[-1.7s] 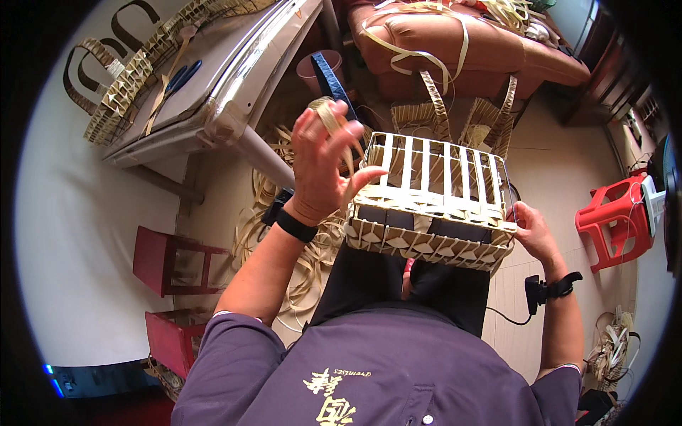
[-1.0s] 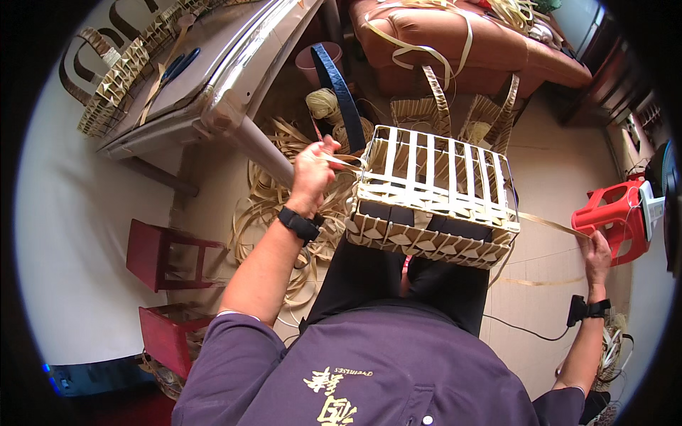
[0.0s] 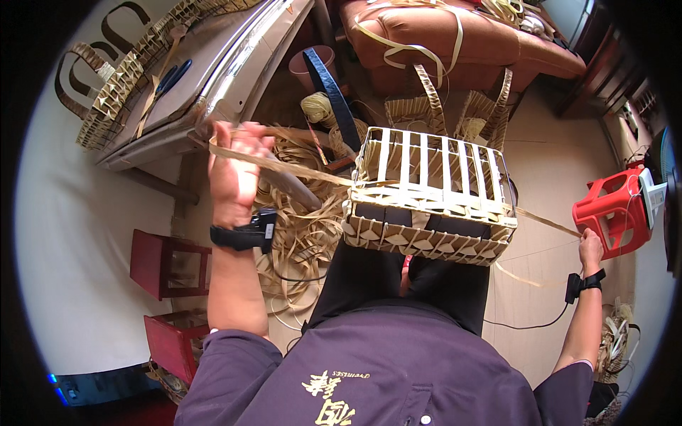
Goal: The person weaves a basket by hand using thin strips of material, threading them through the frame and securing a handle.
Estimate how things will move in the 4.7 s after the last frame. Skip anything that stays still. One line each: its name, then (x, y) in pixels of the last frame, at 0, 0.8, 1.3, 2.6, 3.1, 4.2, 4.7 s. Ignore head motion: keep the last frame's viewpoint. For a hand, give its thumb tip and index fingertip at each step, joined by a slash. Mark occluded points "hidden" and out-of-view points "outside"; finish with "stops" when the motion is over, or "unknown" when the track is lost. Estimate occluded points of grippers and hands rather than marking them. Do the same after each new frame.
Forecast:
long cream weaving strip: (282, 167) (266, 173) (285, 166) (282, 177) (275, 174) (300, 167) (270, 177)
left hand: (227, 138)/(240, 126) (244, 143)/(206, 131) (240, 146)/(240, 145) (221, 153)/(223, 127) (186, 149)/(226, 134) (262, 141)/(276, 114) (187, 157)/(208, 124)
right hand: (591, 238)/(593, 242) (519, 222)/(516, 218) (564, 221)/(568, 224) (625, 251)/(625, 249) (516, 223)/(514, 223) (605, 243)/(607, 245) (536, 218)/(536, 229)

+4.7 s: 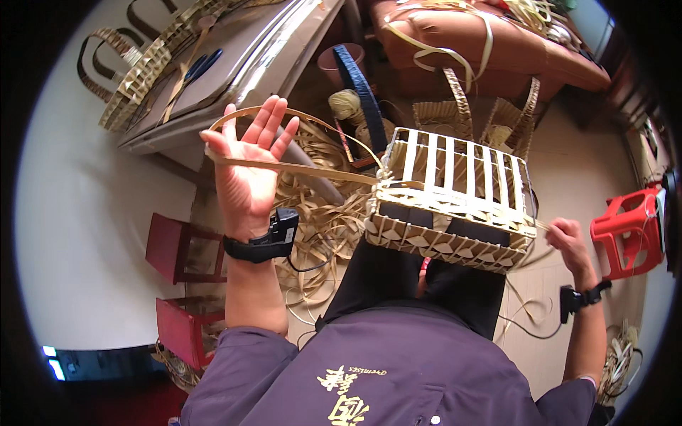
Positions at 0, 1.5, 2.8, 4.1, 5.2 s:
long cream weaving strip: (298, 169) (311, 161) (583, 262) (319, 167) (332, 166)
left hand: (216, 143)/(237, 113) (249, 128)/(280, 116) (398, 163)/(398, 161) (277, 131)/(285, 113) (323, 150)/(270, 123)
right hand: (556, 231)/(556, 242) (535, 242)/(536, 236) (607, 250)/(608, 242) (561, 231)/(564, 236) (624, 286)/(626, 279)

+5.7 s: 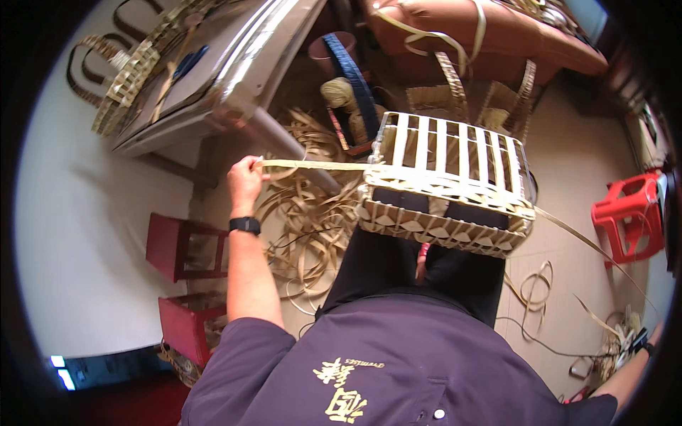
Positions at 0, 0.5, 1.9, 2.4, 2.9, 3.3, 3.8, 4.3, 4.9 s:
rectangular woven wire-frame basket: (448, 186) (448, 186) (452, 179) (455, 178) (453, 176) (451, 174) (445, 176) (443, 177) (438, 177)
long cream weaving strip: (314, 165) (317, 155) (468, 179) (545, 221) (529, 213) (534, 197) (531, 182) (524, 199) (528, 171)
left hand: (273, 170)/(272, 175) (283, 167)/(287, 170) (452, 218)/(452, 192) (480, 232)/(487, 200) (515, 225)/(530, 205) (536, 218)/(540, 204) (526, 204)/(520, 199) (517, 217)/(534, 198) (509, 221)/(535, 177)
right hand: (634, 246)/(638, 232) (549, 225)/(546, 208) (529, 222)/(526, 214) (578, 230)/(572, 222) (540, 227)/(541, 233) (540, 218)/(546, 217) (528, 208)/(524, 211) (524, 203)/(529, 207) (524, 209)/(523, 201)

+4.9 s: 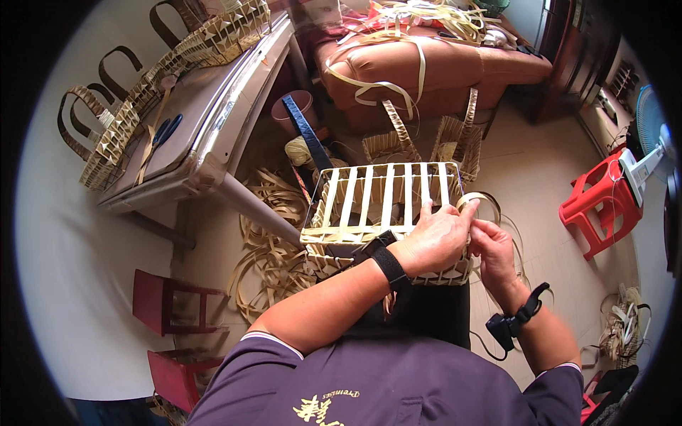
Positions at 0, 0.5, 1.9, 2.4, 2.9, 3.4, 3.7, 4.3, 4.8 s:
long cream weaving strip: (473, 197) (463, 192) (463, 200) (499, 225) (595, 186) (445, 174) (435, 180) (459, 191) (456, 189)
left hand: (462, 247)/(480, 201) (459, 238)/(474, 195) (459, 231)/(460, 213) (453, 233)/(453, 225) (546, 226)/(541, 218) (457, 185)/(457, 204) (447, 196)/(451, 194) (462, 205)/(462, 205) (449, 228)/(459, 196)
right hand: (476, 233)/(474, 226) (471, 234)/(472, 233) (469, 238)/(471, 238) (533, 233)/(541, 237) unknown

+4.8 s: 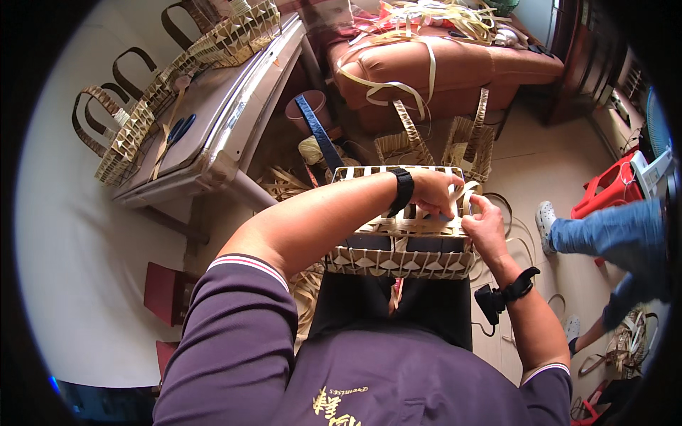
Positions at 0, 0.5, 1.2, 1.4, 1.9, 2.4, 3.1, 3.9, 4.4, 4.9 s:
rectangular woven wire-frame basket: (399, 224) (402, 225) (400, 224) (401, 226) (403, 228) (400, 228) (404, 226) stops
long cream weaving strip: (466, 191) (457, 187) (458, 189) (443, 188) (455, 189) (433, 195) (432, 194) (347, 210) (332, 216) (349, 224)
left hand: (457, 229)/(469, 197) (432, 215)/(428, 189) (431, 217)/(428, 188) (407, 208)/(400, 202) (416, 212)/(419, 177) (394, 219)/(389, 214) (380, 215)/(385, 183) (342, 222)/(331, 222) (315, 220)/(318, 222) (340, 232)/(346, 233)
right hand: (474, 224)/(475, 203) (475, 224)/(477, 200) (480, 219)/(479, 199) (481, 220)/(480, 198) (487, 220)/(484, 201) (486, 218)/(486, 200) (491, 220)/(490, 200) (498, 223)/(493, 224) (494, 222)/(490, 225) (533, 263)/(539, 266)

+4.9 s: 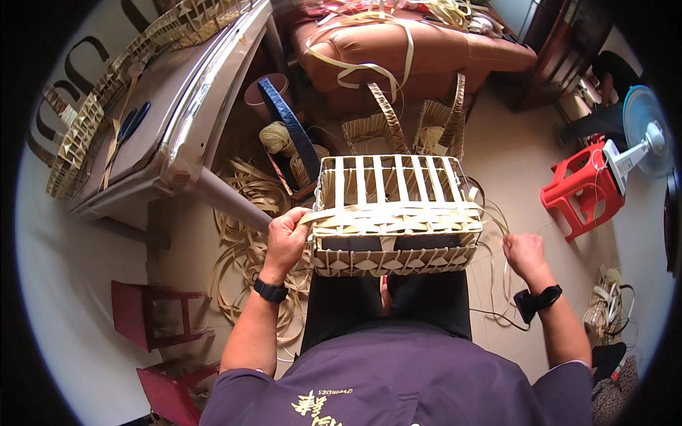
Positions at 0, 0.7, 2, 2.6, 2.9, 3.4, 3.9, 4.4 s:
rectangular woven wire-frame basket: (395, 216) (397, 215) (389, 223) (377, 223) (374, 223) (371, 214) (352, 232) (352, 232)
long cream weaving strip: (325, 214) (297, 199) (254, 177) (207, 198) (253, 152) (264, 196) (253, 165) (240, 144)
left hand: (317, 223)/(324, 224) (267, 208)/(269, 221) (219, 196)/(238, 177) (227, 185)/(248, 181) (295, 196)/(301, 169) (199, 191)/(210, 187) (327, 193)/(342, 198) (285, 194)/(291, 173)
right hand: (514, 246)/(519, 249) (534, 213)/(527, 203) (346, 201)/(358, 203) (338, 210)/(337, 204) (287, 178)/(307, 184) (336, 199)/(344, 203) (192, 148)/(204, 159) (271, 175)/(286, 184)

